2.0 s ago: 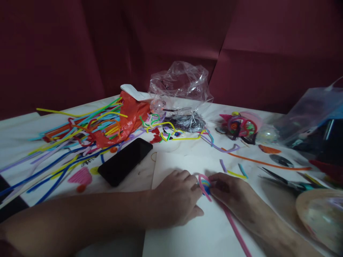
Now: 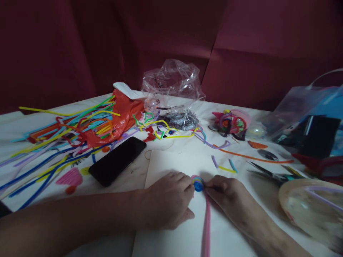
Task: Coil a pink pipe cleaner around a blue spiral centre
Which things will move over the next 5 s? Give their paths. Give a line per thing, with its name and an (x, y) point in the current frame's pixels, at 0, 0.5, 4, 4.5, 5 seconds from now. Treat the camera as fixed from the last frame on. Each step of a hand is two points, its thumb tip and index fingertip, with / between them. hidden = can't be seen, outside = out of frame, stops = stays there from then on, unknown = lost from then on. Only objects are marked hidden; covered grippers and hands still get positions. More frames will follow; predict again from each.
pink pipe cleaner: (207, 201) (208, 204) (212, 205) (213, 204) (215, 204)
pink teardrop coil with orange centre: hidden hidden hidden (241, 189) (224, 173)
white paper sheet: (188, 211) (188, 211) (188, 211) (188, 211) (195, 214)
left hand: (194, 216)/(190, 198) (193, 216)/(193, 195) (192, 218)/(193, 197) (191, 245)/(199, 193) outside/(196, 195)

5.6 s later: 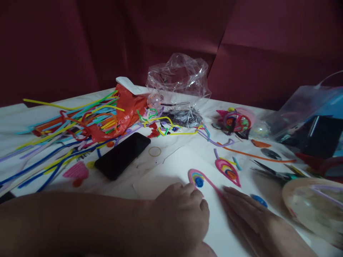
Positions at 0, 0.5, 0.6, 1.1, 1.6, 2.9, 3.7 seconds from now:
pink pipe cleaner: (215, 188) (208, 179) stops
left hand: outside/(200, 211) (196, 187)/(194, 187) (196, 189)/(193, 188) (191, 190)/(190, 189) (191, 190)/(194, 183) (193, 195)/(195, 188) (192, 181)/(193, 174)
right hand: (236, 212)/(219, 195) (220, 188)/(211, 186) (219, 187)/(210, 185) (218, 189)/(210, 187) (219, 187)/(211, 182) (216, 195)/(206, 184) (217, 190)/(209, 185)

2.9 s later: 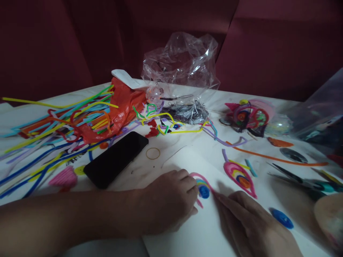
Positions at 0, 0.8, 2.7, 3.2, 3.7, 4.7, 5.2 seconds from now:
left hand: (196, 209)/(198, 199) (196, 191)/(197, 182) (201, 195)/(198, 189) (200, 223)/(200, 204) unknown
right hand: (225, 211)/(213, 194) (228, 206)/(216, 196) (220, 205)/(218, 209) (220, 204)/(219, 209) (221, 205)/(218, 209) (219, 212)/(203, 196) (224, 211)/(208, 191)

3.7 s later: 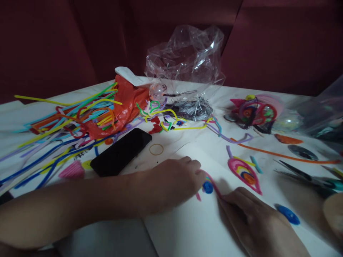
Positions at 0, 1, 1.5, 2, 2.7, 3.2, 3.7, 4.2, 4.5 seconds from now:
pink pipe cleaner: (217, 191) (216, 187) (213, 183) (214, 186) (216, 189) stops
right hand: (224, 199)/(220, 203) (222, 206)/(206, 190) (226, 205)/(211, 186) (228, 205)/(214, 188) (230, 204)/(214, 194) (231, 207)/(218, 200) (221, 202)/(214, 195) (223, 198)/(215, 196) (223, 196)/(216, 193)

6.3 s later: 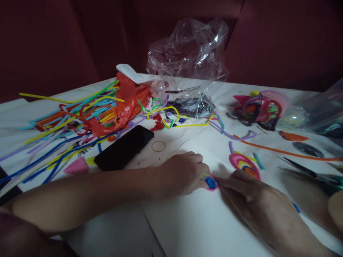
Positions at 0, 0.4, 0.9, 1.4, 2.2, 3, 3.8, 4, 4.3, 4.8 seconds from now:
left hand: (209, 187)/(205, 179) (212, 190)/(210, 181) (213, 189)/(214, 181) (213, 189)/(210, 182) (214, 190)/(208, 179) (214, 188)/(209, 180) (214, 187)/(213, 183) (214, 188)/(214, 187) (213, 190)/(211, 192) (214, 191)/(211, 193)
right hand: (227, 185)/(215, 186) (226, 186)/(212, 184) (228, 188)/(223, 189) (225, 188)/(225, 192) (227, 183)/(224, 186) (226, 188)/(224, 192) (223, 187)/(226, 193) (225, 185)/(225, 192) (225, 186)/(225, 191) (232, 199)/(223, 196)

